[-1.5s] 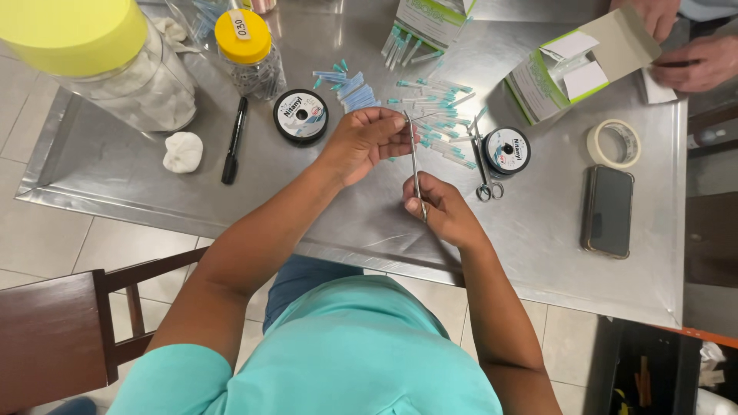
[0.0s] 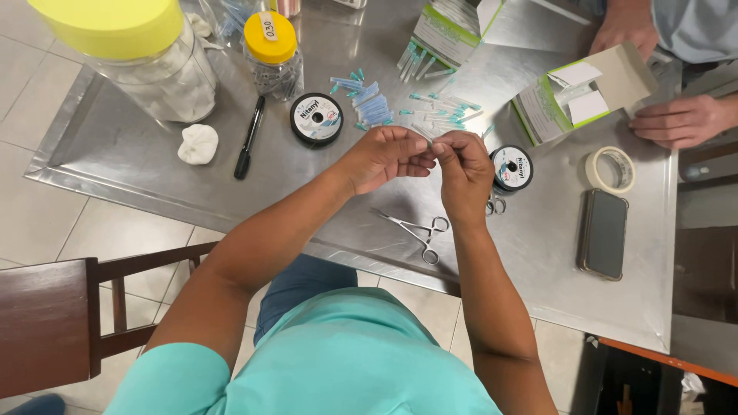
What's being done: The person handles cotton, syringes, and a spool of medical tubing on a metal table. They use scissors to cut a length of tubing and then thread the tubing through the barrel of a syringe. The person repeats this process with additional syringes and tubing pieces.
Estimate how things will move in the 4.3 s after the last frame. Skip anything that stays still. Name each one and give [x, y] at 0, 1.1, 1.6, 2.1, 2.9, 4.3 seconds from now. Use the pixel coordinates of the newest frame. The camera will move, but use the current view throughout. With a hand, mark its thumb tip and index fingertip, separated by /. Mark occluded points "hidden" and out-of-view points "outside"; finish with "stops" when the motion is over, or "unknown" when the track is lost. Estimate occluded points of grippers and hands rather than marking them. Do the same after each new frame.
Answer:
thin needle with nylon thread attached: [430, 144] [420, 139] [458, 144] [439, 145] hidden hidden
thin hypodermic needle: hidden hidden hidden hidden [389, 127] [439, 147]
left hand: [424, 143]/[430, 145] [420, 144]/[420, 138] [180, 288]/[254, 273] [424, 174]/[425, 147] [388, 132]/[391, 132] [437, 150]/[432, 144]
right hand: [440, 139]/[440, 140] [425, 139]/[427, 138] [457, 138]/[459, 142] [440, 145]/[445, 149] [579, 132]/[575, 134] [445, 152]/[446, 156]

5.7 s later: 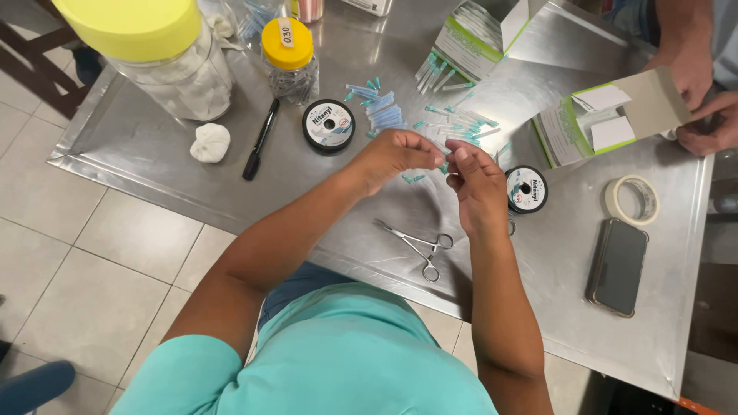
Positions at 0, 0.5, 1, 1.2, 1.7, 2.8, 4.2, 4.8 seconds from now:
left hand: [442, 164]/[442, 154] [444, 174]/[444, 167] [443, 172]/[442, 168] [444, 173]/[442, 169] [444, 175]/[443, 170] [444, 174]/[444, 169] [442, 170]/[443, 164] [438, 151]/[439, 149]
right hand: [458, 152]/[450, 141] [459, 154]/[454, 153] [457, 155]/[453, 155] [457, 155]/[454, 156] [455, 157]/[453, 159] [454, 157]/[453, 162] [470, 151]/[456, 147] [432, 269]/[434, 231]

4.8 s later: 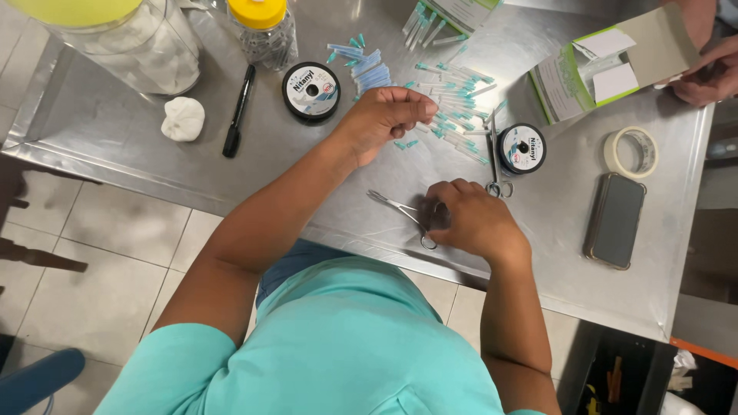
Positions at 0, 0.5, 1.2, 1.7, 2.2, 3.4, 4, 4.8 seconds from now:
steel ring-handled forceps: [409, 213] [412, 219] [449, 161] [416, 151] [425, 154] [432, 155] [426, 155] [423, 153]
thin hypodermic needle: [436, 108] [438, 111] [422, 106] [413, 125] [419, 131] [424, 129] [419, 127] [416, 125]
left hand: [434, 110]/[434, 108] [437, 114]/[435, 113] [420, 110]/[418, 103] [412, 130]/[411, 122] [417, 135]/[417, 126] [415, 134]/[422, 125] [412, 132]/[420, 123] [407, 130]/[418, 122]
right hand: [432, 237]/[432, 198] [431, 248]/[434, 215] [448, 194]/[418, 190] [442, 179]/[399, 186] [457, 182]/[415, 195] [468, 180]/[421, 197] [455, 183]/[419, 199] [440, 181]/[422, 200]

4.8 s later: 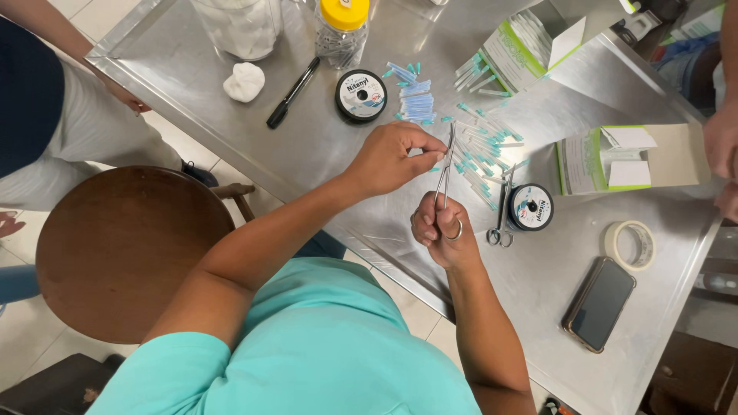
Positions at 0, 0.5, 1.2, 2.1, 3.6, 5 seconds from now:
steel ring-handled forceps: [445, 176] [444, 174] [446, 179] [446, 183] [444, 194] [469, 206]
thin hypodermic needle: [446, 151] [446, 152] [447, 154] [447, 159] [437, 152] [465, 118]
length of clear nylon thread: hidden hidden hidden hidden [399, 239] [425, 243]
left hand: [437, 153]/[449, 149] [438, 155]/[447, 150] [440, 153]/[447, 151] [442, 161]/[447, 160] [436, 158]/[439, 160] [457, 120]/[461, 119]
right hand: [452, 207]/[429, 222] [447, 200]/[422, 220] [474, 210]/[415, 217] [468, 212]/[426, 225] [420, 230]/[444, 230] [441, 242]/[456, 208]

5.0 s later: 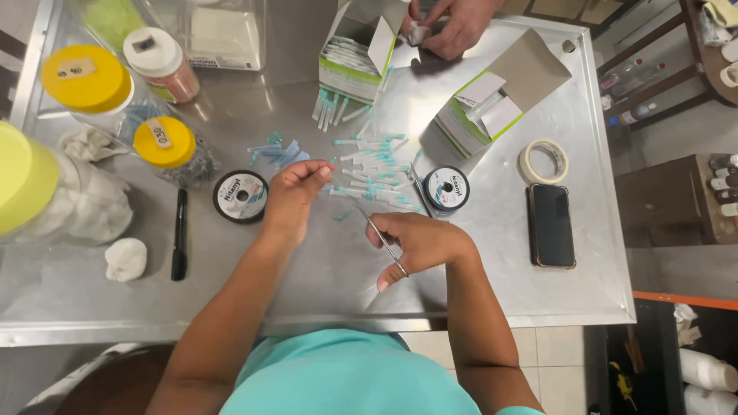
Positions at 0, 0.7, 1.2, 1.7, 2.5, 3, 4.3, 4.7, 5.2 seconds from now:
steel ring-handled forceps: [384, 243] [386, 225] [376, 224] [375, 225] [452, 128] [393, 238] [383, 259] stops
thin hypodermic needle: [334, 168] [350, 184] [346, 188] [348, 187] [348, 182] [344, 174] [374, 214] [378, 212] [378, 205]
length of clear nylon thread: [371, 294] [385, 281] [384, 280] [387, 278] [381, 289] stops
left hand: [329, 175]/[332, 170] [342, 183]/[346, 178] [340, 181]/[344, 177] [345, 183]/[349, 179] [344, 183]/[348, 177] [341, 176]/[342, 169] [374, 222]/[375, 219] [377, 223]/[378, 218] [373, 213]/[376, 208]
right hand: [379, 294]/[377, 248] [385, 272]/[391, 230] [381, 272]/[385, 235] [381, 269]/[385, 234] [458, 118]/[440, 156] [414, 266]/[408, 235] [376, 211]/[378, 212] [384, 205]/[383, 207] [383, 201]/[383, 198]

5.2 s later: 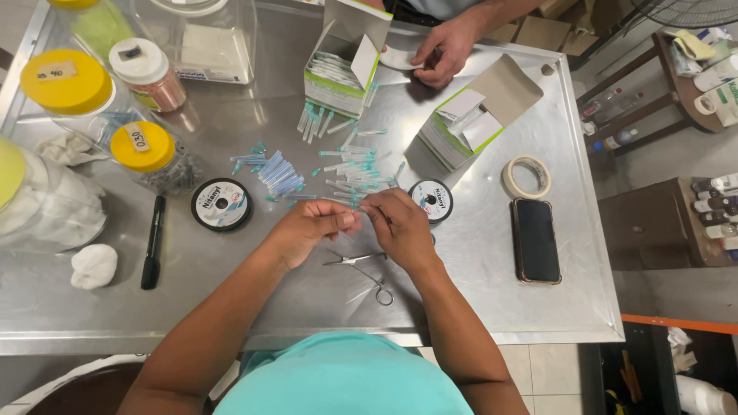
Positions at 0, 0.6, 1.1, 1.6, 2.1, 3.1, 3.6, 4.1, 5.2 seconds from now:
thin hypodermic needle: [357, 211] [349, 208] [359, 220] [341, 204] [340, 214] [364, 216] [349, 207] [364, 222] [355, 216]
length of clear nylon thread: [361, 294] [357, 298] [356, 297] [343, 309] [338, 318] [354, 303] [358, 297] stops
left hand: [352, 219]/[356, 215] [343, 204]/[344, 191] [354, 227]/[361, 215] [334, 208]/[338, 191] [330, 225]/[335, 207] [357, 222]/[365, 208] [345, 204]/[347, 187] [359, 229]/[367, 220] [358, 212]/[361, 211]
right hand: [363, 207]/[362, 204] [359, 222]/[355, 225] [369, 212]/[362, 215] [350, 224]/[346, 224] [350, 225]/[349, 228] [373, 212]/[366, 211] [360, 225]/[359, 224] [369, 213]/[369, 212] [364, 220]/[362, 219]

